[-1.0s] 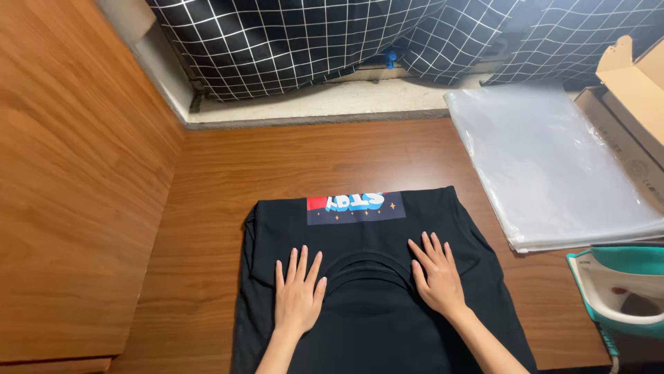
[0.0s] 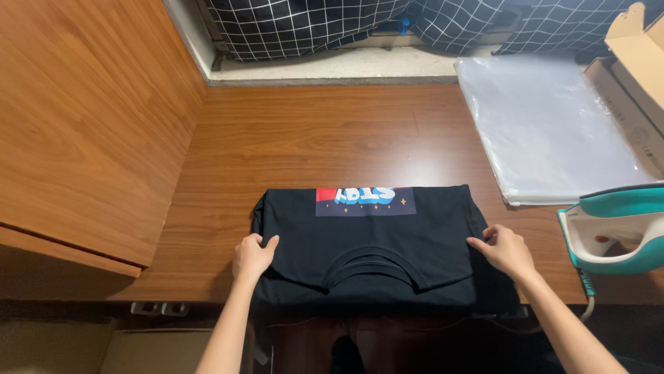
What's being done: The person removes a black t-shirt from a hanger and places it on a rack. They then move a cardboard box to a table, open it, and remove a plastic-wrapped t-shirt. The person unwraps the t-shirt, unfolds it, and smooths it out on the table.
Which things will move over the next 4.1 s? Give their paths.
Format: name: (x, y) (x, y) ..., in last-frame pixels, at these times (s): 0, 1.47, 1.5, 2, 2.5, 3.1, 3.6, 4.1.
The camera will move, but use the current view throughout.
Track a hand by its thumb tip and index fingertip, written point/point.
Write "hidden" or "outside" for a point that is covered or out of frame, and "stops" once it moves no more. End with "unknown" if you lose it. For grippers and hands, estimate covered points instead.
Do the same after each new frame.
black t-shirt: (371, 255) (361, 190) (362, 191) (367, 200) (361, 197) (366, 194) stops
left hand: (277, 239)/(263, 243) (329, 183)/(315, 154) (327, 183)/(315, 156) (307, 176)/(305, 158) (200, 167)/(195, 158) (325, 179)/(325, 160) (348, 184)/(347, 165) (370, 194)/(374, 174)
right hand: (471, 240)/(486, 237) (395, 174)/(405, 148) (395, 174)/(406, 148) (396, 173)/(406, 151) (406, 183)/(401, 156) (470, 161)/(465, 145) (496, 166)/(495, 148) (390, 191)/(385, 170)

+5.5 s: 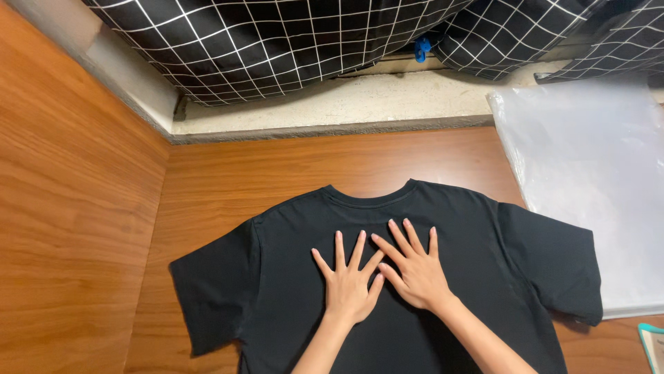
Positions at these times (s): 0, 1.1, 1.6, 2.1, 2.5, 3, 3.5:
black t-shirt: (386, 299) (386, 288) (383, 298) (384, 313) (385, 317) (389, 328) (392, 333)
left hand: (383, 273)/(385, 248) (383, 260)/(380, 235) (301, 261)/(295, 235) (377, 310)/(375, 280) (319, 325)/(314, 293) (381, 358)/(377, 325) outside/(321, 344)
right hand: (381, 265)/(375, 236) (385, 257)/(379, 231) (466, 245)/(466, 219) (381, 310)/(377, 279) (485, 315)/(483, 285) (398, 358)/(391, 329) (486, 370)/(482, 338)

